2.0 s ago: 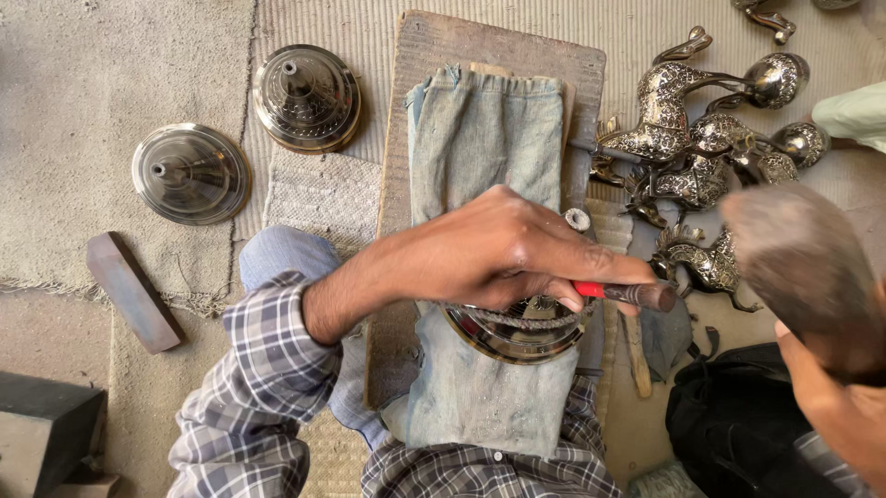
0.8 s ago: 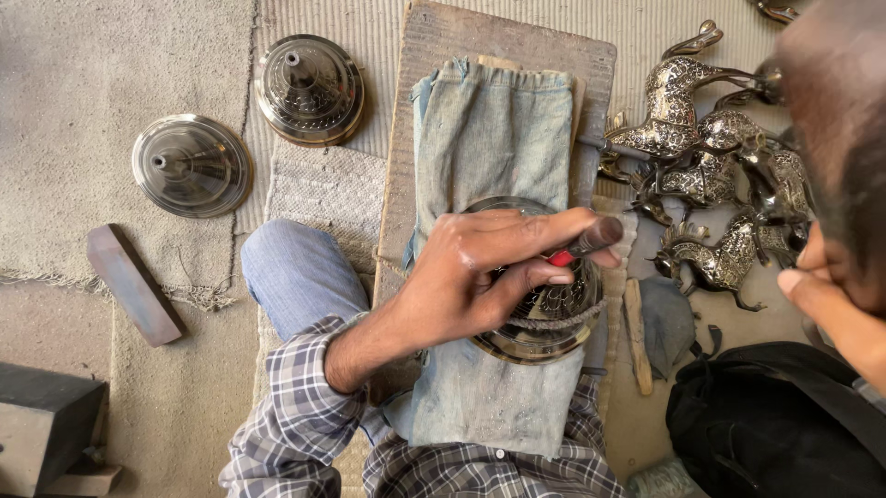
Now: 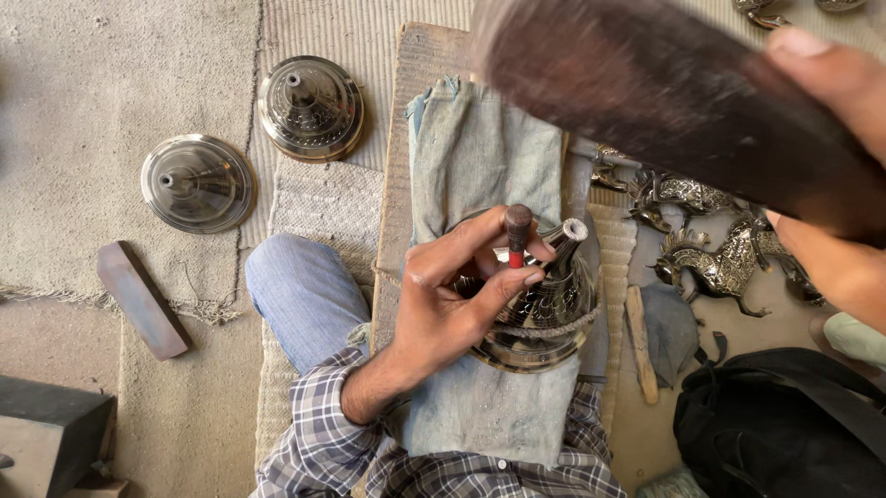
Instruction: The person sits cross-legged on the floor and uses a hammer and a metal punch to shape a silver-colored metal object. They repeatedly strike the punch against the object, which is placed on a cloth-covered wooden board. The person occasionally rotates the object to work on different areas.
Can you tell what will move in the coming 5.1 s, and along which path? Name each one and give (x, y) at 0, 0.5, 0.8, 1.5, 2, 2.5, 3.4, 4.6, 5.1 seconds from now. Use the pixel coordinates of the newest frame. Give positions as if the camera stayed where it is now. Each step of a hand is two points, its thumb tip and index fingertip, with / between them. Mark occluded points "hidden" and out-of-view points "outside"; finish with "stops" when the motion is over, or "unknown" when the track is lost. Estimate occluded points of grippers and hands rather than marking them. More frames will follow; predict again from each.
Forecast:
metal punch with red band: (516, 249) (384, 244) (395, 243) (409, 213) (391, 234) (401, 245) (300, 218) (532, 264) (539, 260)
dark wooden mallet bar: (685, 118) (671, 315) (599, 405) (667, 452) (667, 452) (667, 452) (667, 452) (692, 350) (818, 348)
engraved silver metal cone: (532, 293) (532, 293) (520, 290) (513, 281) stops
thin twisted rope: (526, 332) (526, 332) (526, 332) (526, 332) (526, 332) (515, 323) (557, 290) stops
left hand: (532, 277)/(527, 213) (403, 261)/(388, 208) (402, 267)/(403, 213) (409, 234)/(427, 190) (392, 257)/(408, 219) (401, 258)/(404, 221) (320, 206)/(305, 168) (532, 286)/(547, 226) (535, 282)/(562, 230)
right hand: (797, 212)/(734, 138) (636, 318)/(645, 284) (599, 393)/(590, 362) (537, 413)/(595, 322) (527, 382)/(588, 291) (576, 285)/(578, 266) (611, 278)/(622, 256) (567, 342)/(581, 326) (619, 381)/(645, 313)

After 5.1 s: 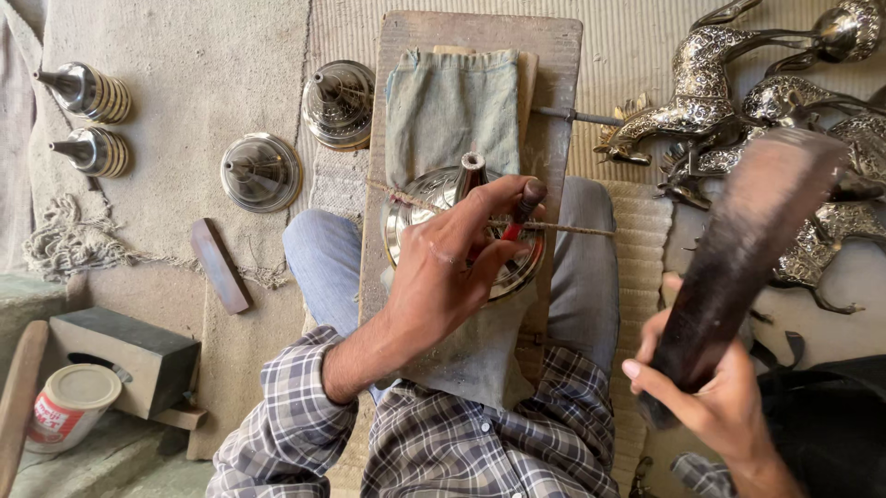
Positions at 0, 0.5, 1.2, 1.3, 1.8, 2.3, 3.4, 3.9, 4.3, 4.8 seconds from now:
metal punch with red band: (516, 223) (526, 238) (514, 243) (510, 245) (532, 244) (563, 264) (534, 252) (504, 254) (512, 248) (557, 263)
dark wooden mallet bar: (734, 277) (768, 225) (662, 194) (673, 173) (656, 216) (740, 248) (667, 209) (609, 148) (611, 181) (609, 238)
left hand: (519, 247)/(533, 190) (519, 258)/(541, 201) (504, 261)/(515, 209) (506, 261)/(510, 205) (514, 266)/(550, 203) (541, 289)/(587, 232) (503, 265)/(548, 213) (510, 266)/(506, 213) (506, 265)/(513, 205) (543, 283)/(578, 228)
right hand: (639, 368)/(673, 296) (692, 330)/(746, 260) (706, 284)/(709, 184) (709, 280)/(710, 176) (689, 295)/(698, 186) (675, 330)/(728, 246) (703, 300)/(739, 214) (721, 256)/(681, 169) (729, 269)/(705, 164) (689, 312)/(734, 218)

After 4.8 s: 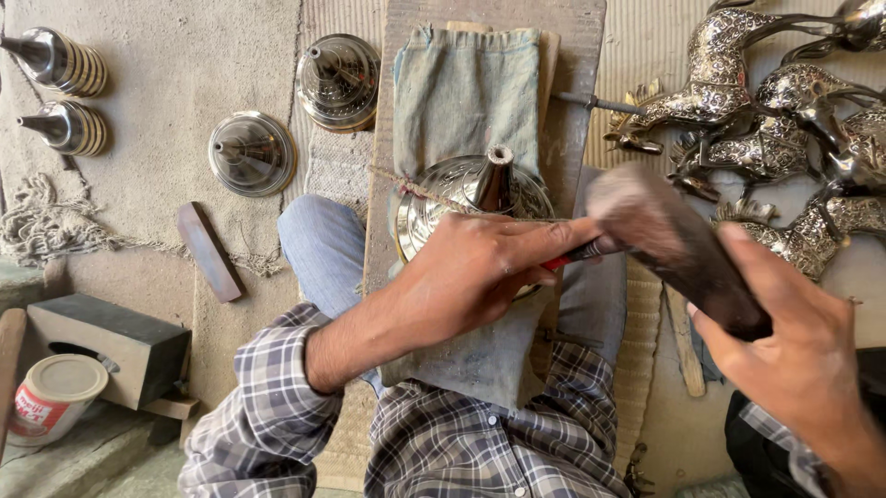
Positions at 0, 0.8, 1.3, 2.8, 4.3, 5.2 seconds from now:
metal punch with red band: (570, 257) (580, 260) (558, 250) (567, 269) (584, 276) (579, 283)
dark wooden mallet bar: (678, 253) (804, 320) (796, 228) (831, 337) (828, 266) (847, 337)
left hand: (554, 278)/(596, 223) (556, 280)/(613, 233) (529, 264)/(579, 213) (551, 292)/(604, 251) (561, 292)/(611, 251) (540, 284)/(618, 267)
right hand: (697, 307)/(752, 214) (710, 321)/(786, 290) (701, 304)/(769, 222) (739, 341)/(795, 332) (735, 324)/(783, 283) (743, 345)/(825, 299)

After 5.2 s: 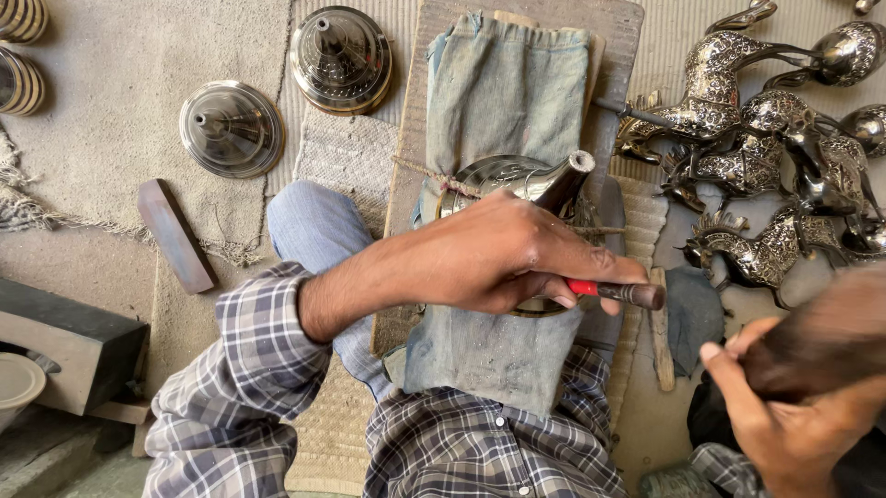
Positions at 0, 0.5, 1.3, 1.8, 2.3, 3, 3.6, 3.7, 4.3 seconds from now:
metal punch with red band: (601, 289) (561, 246) (607, 287) (599, 299) (569, 247) (600, 310) (596, 297) (595, 283) (576, 247)
dark wooden mallet bar: (820, 343) (719, 229) (737, 332) (835, 366) (754, 225) (729, 352) (867, 387) (841, 364) (877, 213)
left hand: (556, 288)/(645, 277) (553, 276)/(583, 212) (574, 315)/(652, 274) (559, 302)/(645, 288) (551, 281)/(586, 217) (564, 325)/(642, 304) (561, 299)/(635, 286) (564, 290)/(629, 266) (565, 285)/(606, 217)
right hand: (723, 347)/(805, 309) (747, 293)/(785, 206) (701, 367)/(771, 336) (742, 351)/(804, 318) (764, 304)/(818, 210) (730, 367)/(806, 328) (771, 363)/(805, 371) (788, 350)/(819, 363) (785, 302)/(801, 255)

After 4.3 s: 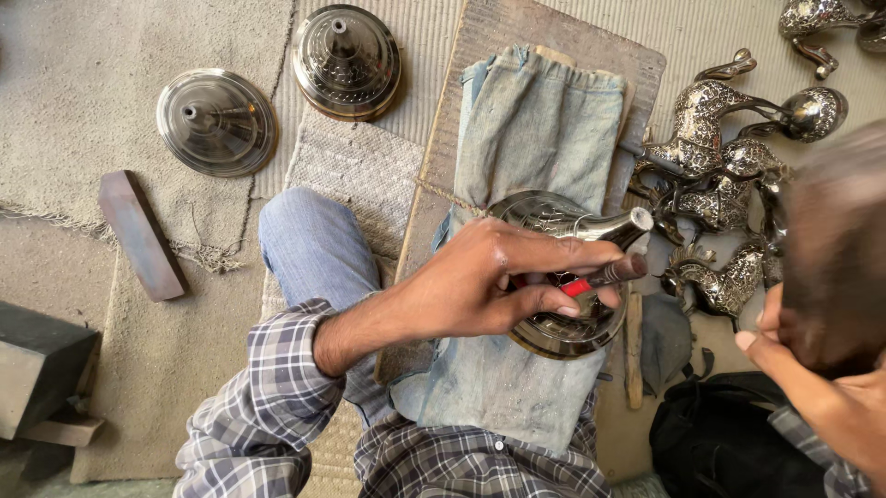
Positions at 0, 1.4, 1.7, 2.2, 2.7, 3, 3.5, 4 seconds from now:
metal punch with red band: (590, 282) (600, 314) (592, 289) (596, 329) (591, 325) (590, 301) (576, 275) (572, 313)
dark wooden mallet bar: (838, 263) (772, 355) (841, 306) (730, 369) (843, 426) (776, 346) (839, 256) (836, 365)
left hand: (575, 317)/(623, 256) (572, 334)/(637, 303) (570, 324)/(623, 273) (571, 331)/(650, 316) (563, 334)/(629, 325) (563, 317)/(627, 287) (552, 308)/(606, 253) (540, 317)/(606, 296)
right hand: (754, 336)/(772, 295) (751, 376)/(772, 378) (753, 355)/(777, 330) (747, 398)/(749, 383) (760, 391)/(779, 387) (760, 374)/(779, 382) (741, 336)/(766, 309) (741, 349)/(762, 332)

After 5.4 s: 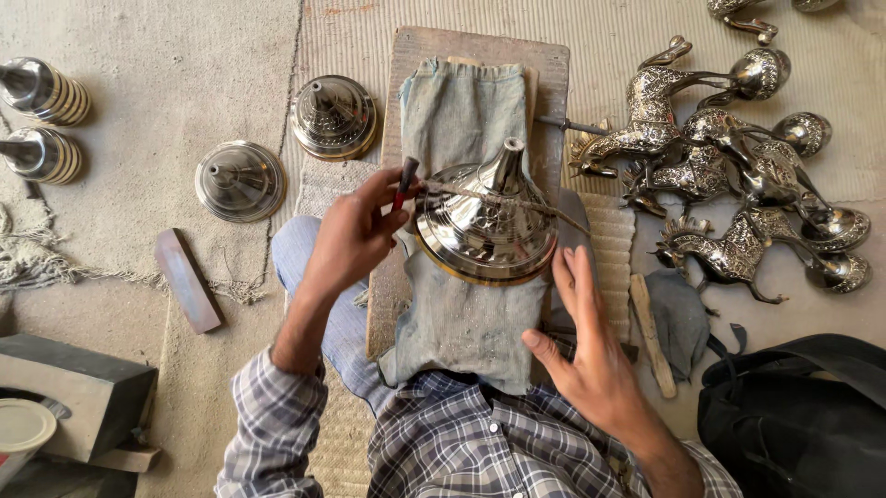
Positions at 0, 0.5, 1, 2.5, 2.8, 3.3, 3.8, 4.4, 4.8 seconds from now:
metal punch with red band: (401, 194) (399, 209) (395, 216) (540, 229) (543, 230) (547, 238) (518, 241) (539, 245) (547, 239)
dark wooden mallet bar: (627, 353) (627, 353) (627, 353) (721, 296) (700, 250) (638, 241) (653, 194) (653, 225) (651, 255)
left hand: (404, 218)/(407, 179) (402, 231)/(403, 186) (394, 238)/(395, 196) (531, 252)/(554, 190) (535, 255)/(565, 193) (519, 259)/(567, 196) (515, 258)/(521, 197) (519, 268)/(550, 205) (537, 268)/(567, 204)
right hand: (527, 329)/(586, 245) (531, 331)/(587, 250) (532, 344)/(579, 256) (661, 341)/(694, 276) (660, 316)/(700, 253) (663, 288)/(683, 227) (685, 268)/(680, 179) (674, 279)/(686, 186) (650, 315)/(676, 232)

